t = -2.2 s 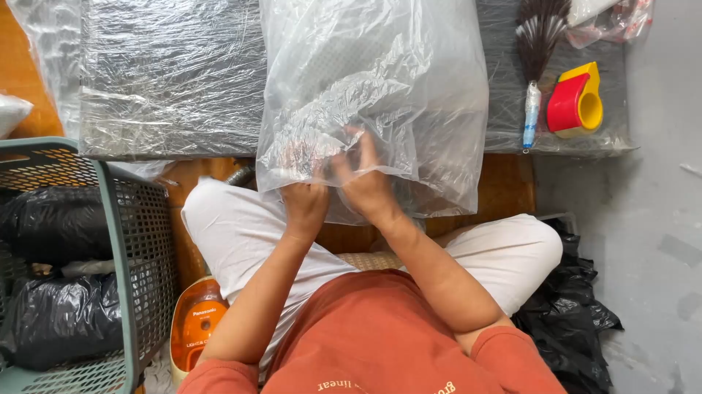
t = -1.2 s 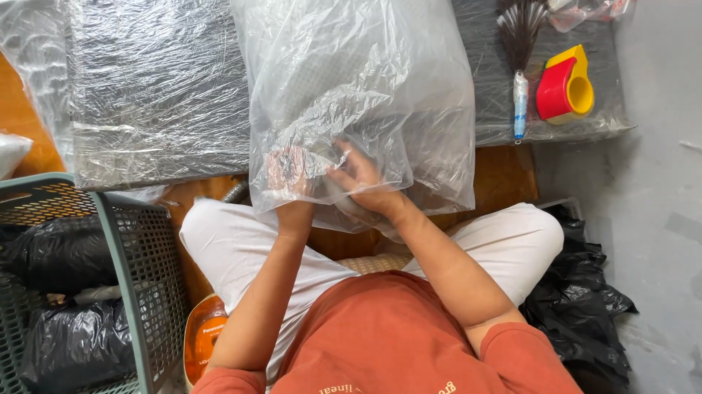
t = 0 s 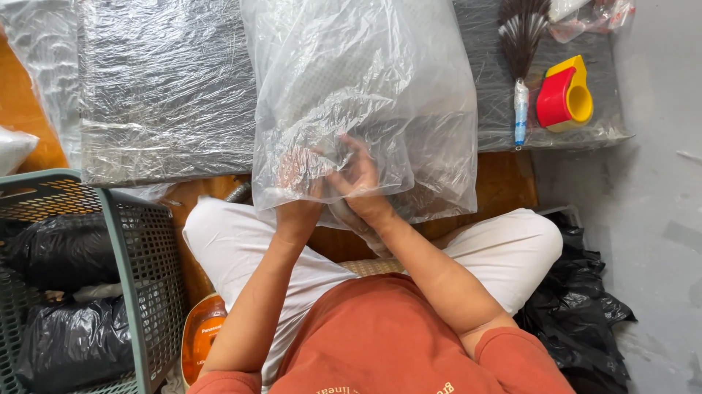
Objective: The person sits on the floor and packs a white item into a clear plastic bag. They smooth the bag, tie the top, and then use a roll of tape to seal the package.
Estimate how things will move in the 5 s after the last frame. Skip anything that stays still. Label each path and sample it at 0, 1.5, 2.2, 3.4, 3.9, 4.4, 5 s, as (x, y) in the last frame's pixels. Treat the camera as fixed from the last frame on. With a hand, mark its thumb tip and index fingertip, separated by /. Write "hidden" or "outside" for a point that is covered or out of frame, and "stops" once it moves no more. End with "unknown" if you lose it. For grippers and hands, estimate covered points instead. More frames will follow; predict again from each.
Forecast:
white pillow in clear plastic bag: (362, 96) (364, 101) (366, 102) (365, 93) (345, 90) (349, 83) (342, 79)
gray vacuum hose: (349, 217) (347, 219) (352, 222) (353, 220) (345, 224) (353, 227) (340, 228)
left hand: (320, 167)/(315, 154) (305, 154)/(300, 135) (305, 152)/(300, 140) (334, 189)/(325, 180) (302, 206)/(309, 185) (296, 140)/(264, 148) (282, 148)/(306, 158)
right hand: (318, 176)/(339, 135) (320, 179)/(340, 139) (322, 171)/(342, 138) (328, 162)/(325, 147) (319, 156)/(311, 156) (325, 158)/(325, 146) (298, 165)/(306, 147)

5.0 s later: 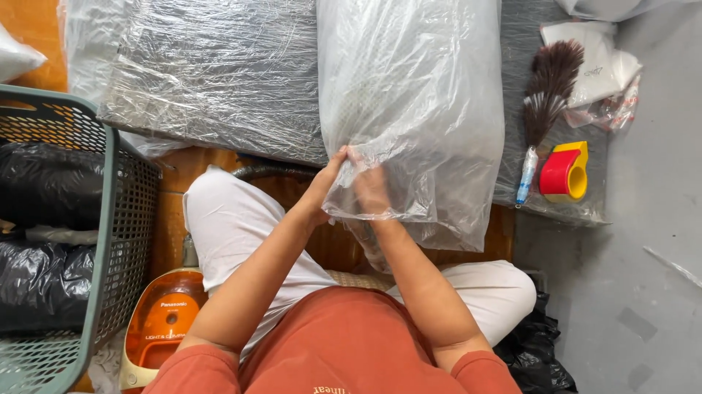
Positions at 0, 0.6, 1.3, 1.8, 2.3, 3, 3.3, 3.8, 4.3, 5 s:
white pillow in clear plastic bag: (410, 104) (408, 105) (410, 115) (408, 120) (411, 131) (408, 134) (408, 125) (403, 120) (405, 114) (407, 105)
gray vacuum hose: (362, 235) (359, 237) (359, 246) (359, 246) (366, 249) (374, 253) (372, 252) (362, 234) (377, 245) (380, 249)
left hand: (342, 144)/(350, 162) (352, 146)/(364, 162) (352, 152)/(361, 171) (351, 151)/(360, 166) (354, 153)/(360, 167) (380, 171)/(371, 160) (377, 171)/(364, 163) (395, 179)/(368, 162) stops
right hand: (342, 166)/(352, 153) (369, 163)/(367, 174) (434, 158)/(428, 151) (400, 210)/(408, 205) (352, 218)/(352, 199) (409, 237)/(433, 203) (400, 213)/(392, 201) (376, 225)/(373, 201) (426, 259)/(428, 248) (434, 247)/(446, 248)

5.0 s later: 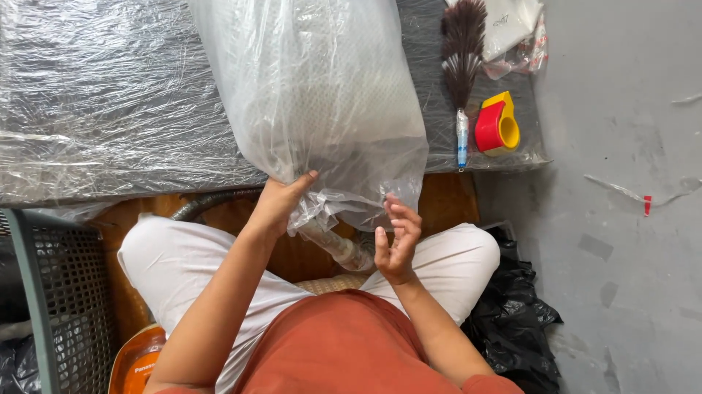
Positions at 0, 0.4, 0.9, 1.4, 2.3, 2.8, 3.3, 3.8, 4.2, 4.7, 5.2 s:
white pillow in clear plastic bag: (314, 93) (312, 101) (307, 93) (312, 101) (309, 106) (314, 107) (312, 103) (312, 99) (306, 99) stops
left hand: (321, 173)/(300, 164) (319, 174)/(299, 164) (316, 176)/(297, 164) (316, 172)/(299, 161) (327, 183)/(310, 166) (325, 185)/(313, 167) (323, 185)/(307, 166) (323, 178)/(305, 160) (339, 174)/(307, 157) (335, 182)/(313, 166) (332, 178)/(312, 160)
right hand: (383, 225)/(394, 222) (399, 196)/(397, 191) (402, 143)/(393, 141) (386, 173)/(373, 182) (313, 220)/(318, 219) (387, 155)/(363, 173) (357, 187)/(352, 176) (338, 200)/(337, 184) (317, 206)/(323, 201) (323, 203)/(335, 203) (316, 175)/(313, 180)

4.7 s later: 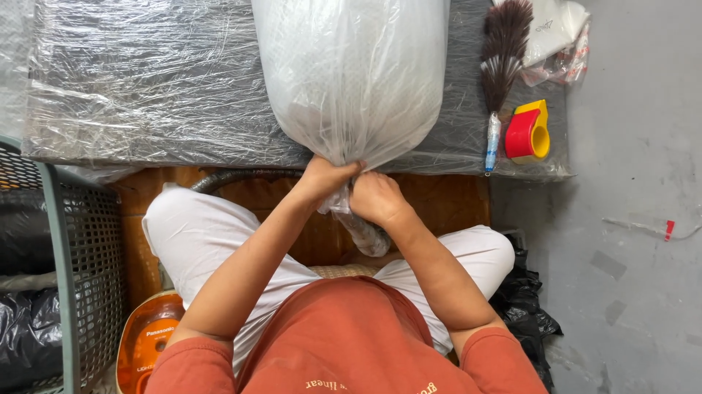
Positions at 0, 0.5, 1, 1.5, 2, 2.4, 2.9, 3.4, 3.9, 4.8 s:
white pillow in clear plastic bag: (351, 82) (349, 78) (348, 78) (348, 72) (339, 63) (341, 58) (342, 50) (347, 66) (328, 103) (342, 54)
gray vacuum hose: (360, 230) (362, 227) (362, 230) (360, 234) (357, 231) (355, 228) (348, 231) (349, 230) (345, 250) (345, 238)
left hand: (370, 169)/(346, 151) (366, 166)/(344, 145) (346, 175)/(346, 168) (337, 185)/(322, 172) (341, 207)/(311, 178) (332, 105)/(261, 56) (336, 99)/(268, 47) (340, 90)/(297, 22) (132, 313)/(126, 323) outside
right hand: (350, 190)/(360, 191) (349, 161)/(343, 165) (330, 165)/(331, 167) (321, 161)/(323, 158) (306, 168)/(306, 170) (311, 159)/(312, 158) (305, 166)/(304, 166) (305, 169)/(306, 171) (309, 177)/(319, 190) (300, 172)/(306, 179)

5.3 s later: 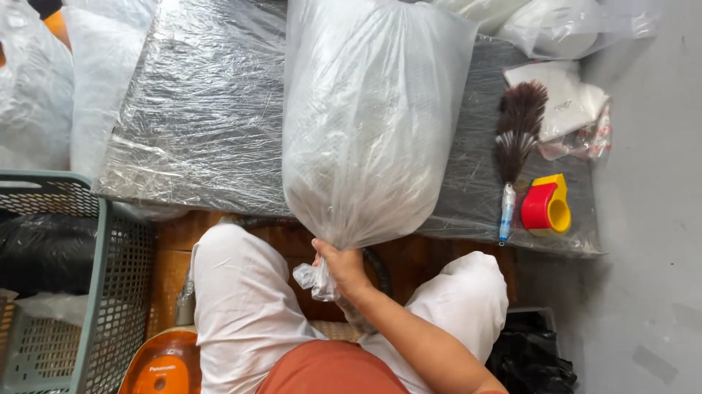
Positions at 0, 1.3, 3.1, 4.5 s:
white pillow in clear plastic bag: (371, 123) (369, 123) (359, 158) (351, 172)
gray vacuum hose: (353, 311) (355, 317) (370, 272) (361, 271)
right hand: (315, 239)/(319, 254) (322, 248)/(321, 239) (308, 246)/(309, 242) (310, 251)/(310, 252)

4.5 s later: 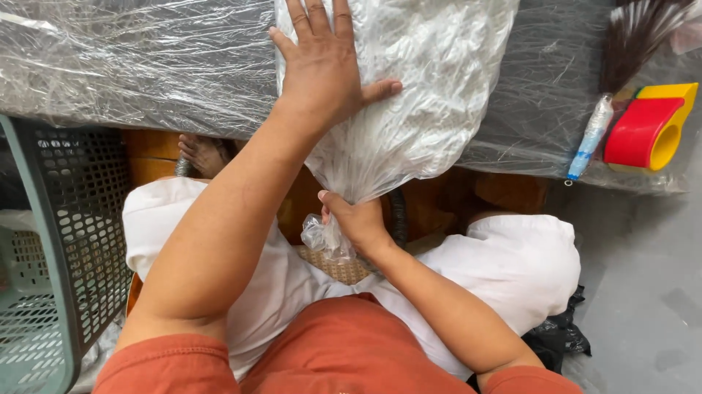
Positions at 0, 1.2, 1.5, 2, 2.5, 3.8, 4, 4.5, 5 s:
white pillow in clear plastic bag: (389, 71) outside (410, 3) outside outside outside outside stops
gray vacuum hose: (395, 224) (400, 226) (404, 224) (408, 223) (406, 222) (411, 225) stops
right hand: (326, 195)/(326, 195) (323, 194)/(328, 217) (325, 194)/(328, 218) (327, 194)/(331, 217) (326, 194)/(331, 217) (332, 198)/(332, 196) (333, 199)/(332, 200) (334, 199)/(333, 204) (335, 198)/(335, 196)

